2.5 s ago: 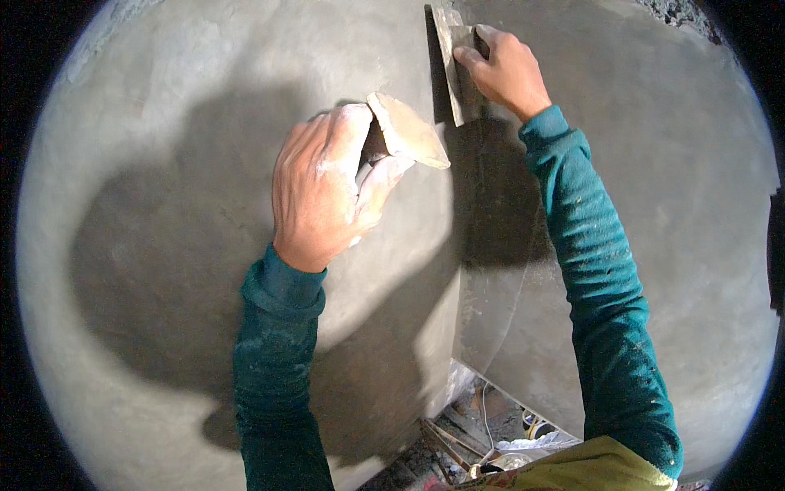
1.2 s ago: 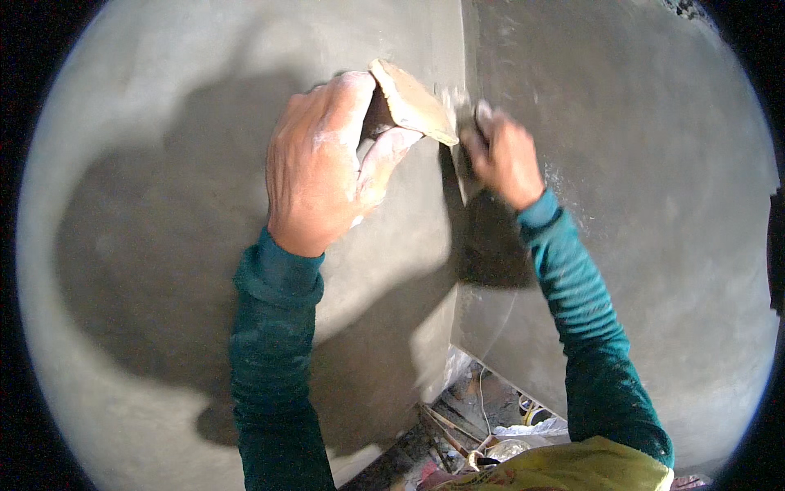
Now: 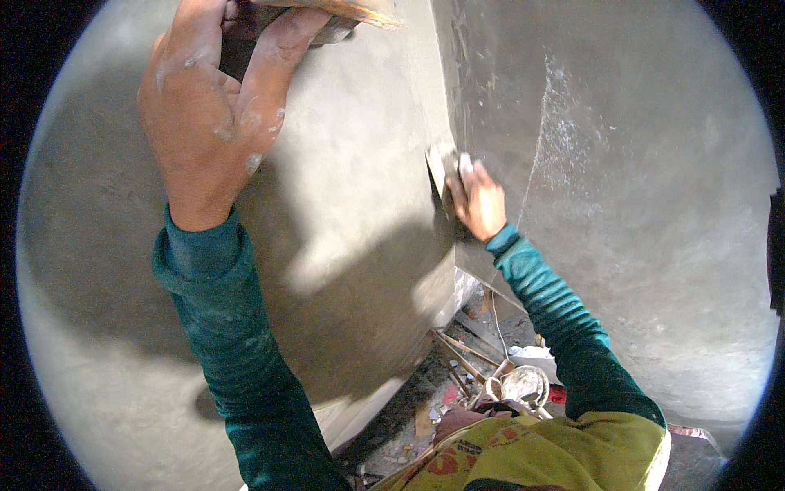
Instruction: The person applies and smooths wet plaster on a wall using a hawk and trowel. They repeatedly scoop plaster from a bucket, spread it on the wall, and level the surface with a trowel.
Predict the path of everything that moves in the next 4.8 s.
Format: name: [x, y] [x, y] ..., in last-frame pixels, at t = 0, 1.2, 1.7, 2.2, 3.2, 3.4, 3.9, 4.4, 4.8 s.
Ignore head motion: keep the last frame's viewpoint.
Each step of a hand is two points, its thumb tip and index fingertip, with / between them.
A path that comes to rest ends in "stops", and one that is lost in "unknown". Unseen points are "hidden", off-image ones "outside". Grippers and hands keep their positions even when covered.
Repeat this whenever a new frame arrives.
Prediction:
wooden plastering float (hawk): [321, 12] hidden hidden hidden [550, 393] [539, 392] [465, 438] [418, 476] outside
rectangular steel finishing trowel: [443, 174] [442, 145] [466, 282] [562, 425] [561, 452] [571, 448] [569, 403] [560, 366] [545, 354]
small dark bucket of plaster: [525, 388] [525, 388] [525, 388] [525, 388] [520, 386] [508, 389] [446, 426] [431, 464] [437, 469]
right hand: [453, 182]/[464, 160] [445, 139]/[454, 123] [470, 292]/[479, 278] [567, 425]/[566, 421] [570, 450]/[567, 445] [578, 446]/[574, 441] [570, 404]/[567, 398] [562, 365]/[558, 356] [549, 352]/[543, 343]

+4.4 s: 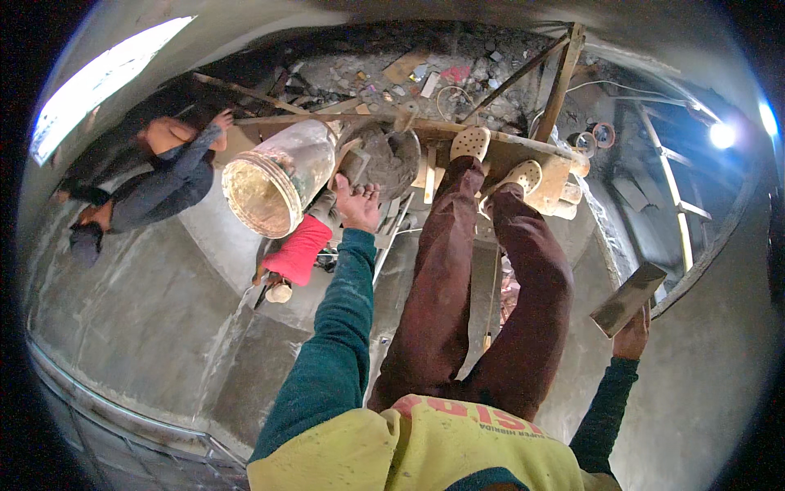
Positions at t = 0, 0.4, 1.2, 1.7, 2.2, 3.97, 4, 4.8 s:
wooden plastering float (hawk): [348, 164] [339, 191] [617, 11] hidden hidden hidden hidden hidden
rectangular steel finishing trowel: [628, 300] [645, 274] [732, 197] hidden hidden hidden hidden hidden
small dark bucket of plaster: [383, 161] [379, 163] [557, 228] hidden hidden hidden hidden hidden
left hand: [335, 178]/[347, 174] [329, 190]/[345, 187] [605, 27]/outside unknown
right hand: [631, 308]/[639, 291] [650, 285]/[658, 267] [734, 215]/[736, 187] unknown

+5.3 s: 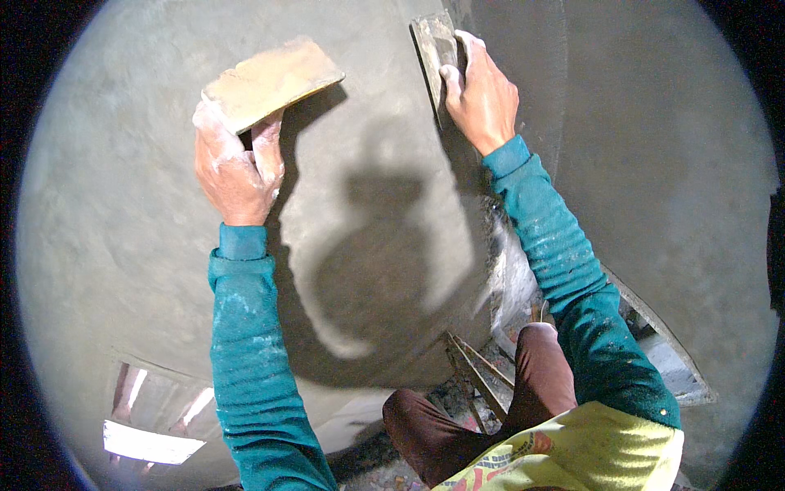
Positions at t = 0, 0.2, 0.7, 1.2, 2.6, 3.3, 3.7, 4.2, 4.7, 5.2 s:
wooden plastering float (hawk): [273, 82] [273, 85] [272, 81] [267, 82] [270, 80] [267, 84] [257, 83] [254, 79] [279, 81] [280, 78]
rectangular steel finishing trowel: [437, 61] [430, 54] [472, 194] [444, 91] [463, 164] [444, 99] [464, 207] [473, 213] [439, 54] [474, 200]
left hand: [265, 116]/[220, 87] [262, 117]/[216, 89] [271, 110]/[224, 88] [269, 111]/[222, 96] [265, 112]/[221, 91] [258, 112]/[213, 90] [254, 109]/[212, 92] [261, 107]/[215, 95] [273, 111]/[224, 87] [280, 114]/[233, 97]
right hand: [447, 66]/[462, 35] [442, 67]/[455, 35] [479, 203]/[489, 178] [457, 98]/[470, 70] [473, 170]/[483, 144] [455, 113]/[465, 82] [474, 214]/[483, 191] [477, 218]/[486, 199] [448, 59]/[464, 27] [479, 205]/[487, 183]

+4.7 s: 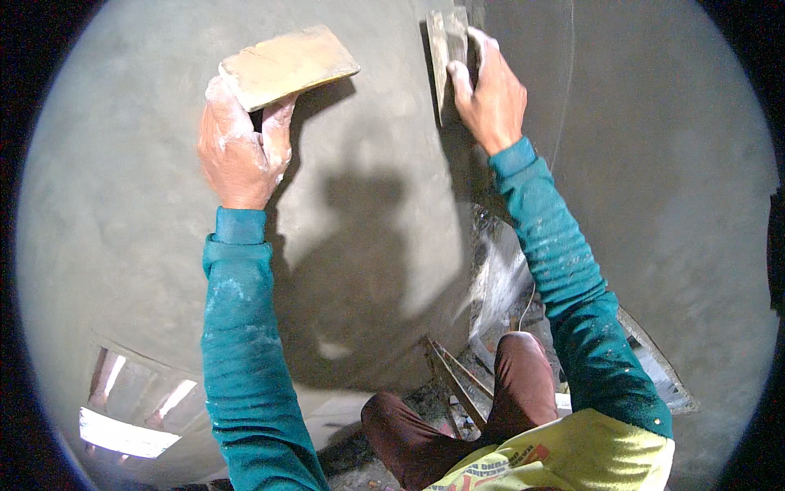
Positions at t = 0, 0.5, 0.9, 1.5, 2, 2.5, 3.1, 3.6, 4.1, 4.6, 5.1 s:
wooden plastering float (hawk): [290, 66] [291, 64] [304, 69] [327, 59] [256, 79] outside outside outside outside outside outside
rectangular steel finishing trowel: [448, 59] [464, 206] [455, 74] [466, 277] [447, 322] [337, 418] outside outside outside outside outside
left hand: [279, 97]/[233, 66] [286, 100]/[241, 77] [299, 108]/[258, 75] [329, 99]/[280, 67] [280, 133]/[251, 103] outside outside outside outside outside outside
right hand: [456, 65]/[475, 35] [468, 212]/[478, 190] [465, 85]/[483, 53] [469, 271]/[482, 253] [453, 348]/[451, 318] [326, 417]/[311, 408] outside outside outside outside outside

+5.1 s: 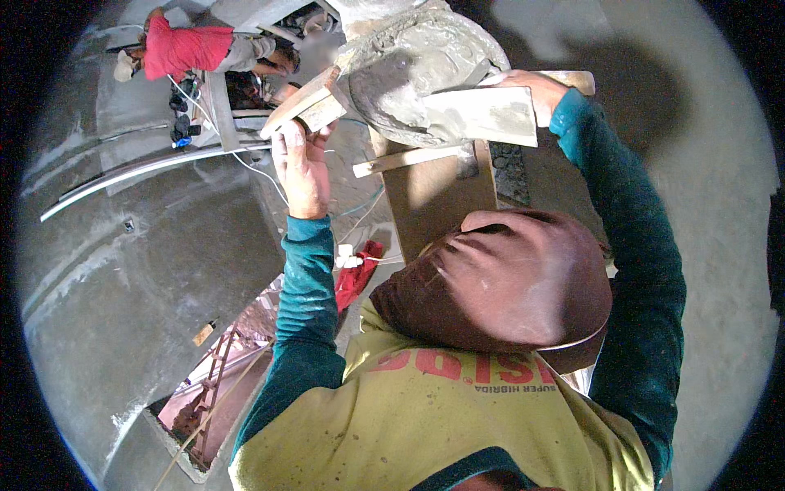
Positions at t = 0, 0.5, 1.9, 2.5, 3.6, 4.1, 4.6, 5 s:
wooden plastering float (hawk): [307, 103] [304, 87] [288, 127] [295, 85] hidden hidden hidden hidden
rectangular steel finishing trowel: [481, 117] [514, 106] [480, 110] [540, 122] outside hidden [670, 455] hidden
left hand: [288, 129]/[288, 104] [289, 115]/[289, 91] [272, 152]/[273, 131] [278, 118]/[278, 89] unknown
right hand: [490, 109]/[479, 105] [516, 114]/[509, 88] [477, 95]/[464, 92] [563, 127]/[540, 114] outside unknown

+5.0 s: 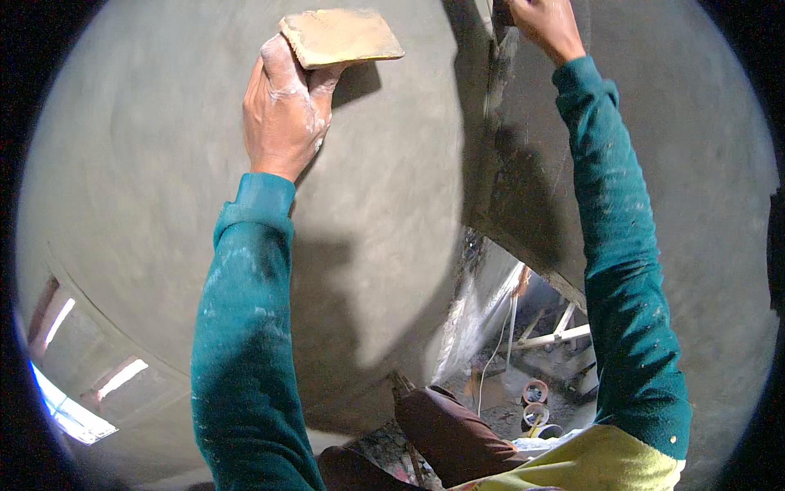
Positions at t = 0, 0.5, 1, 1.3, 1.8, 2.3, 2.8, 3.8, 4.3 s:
wooden plastering float (hawk): [341, 37] [342, 39] [340, 38] [335, 38] [331, 40] [338, 40] [342, 37] [278, 50] [290, 46]
rectangular steel finishing trowel: [500, 12] [490, 66] [475, 44] [470, 110] [490, 105] [476, 43] [466, 196] [451, 256] [474, 123]
left hand: [329, 73]/[295, 32] [338, 70]/[298, 32] [340, 65]/[296, 42] [334, 65]/[289, 44] [322, 72]/[285, 37] [333, 68]/[293, 42] [342, 66]/[302, 39] [293, 66]/[256, 38] [309, 65]/[266, 45]
right hand: outside [495, 70]/[516, 55] [481, 39]/[500, 28] [470, 124]/[488, 105] [496, 121]/[515, 97] [488, 37]/[504, 31] [475, 201]/[491, 179] [456, 265]/[468, 243] [483, 125]/[499, 95]

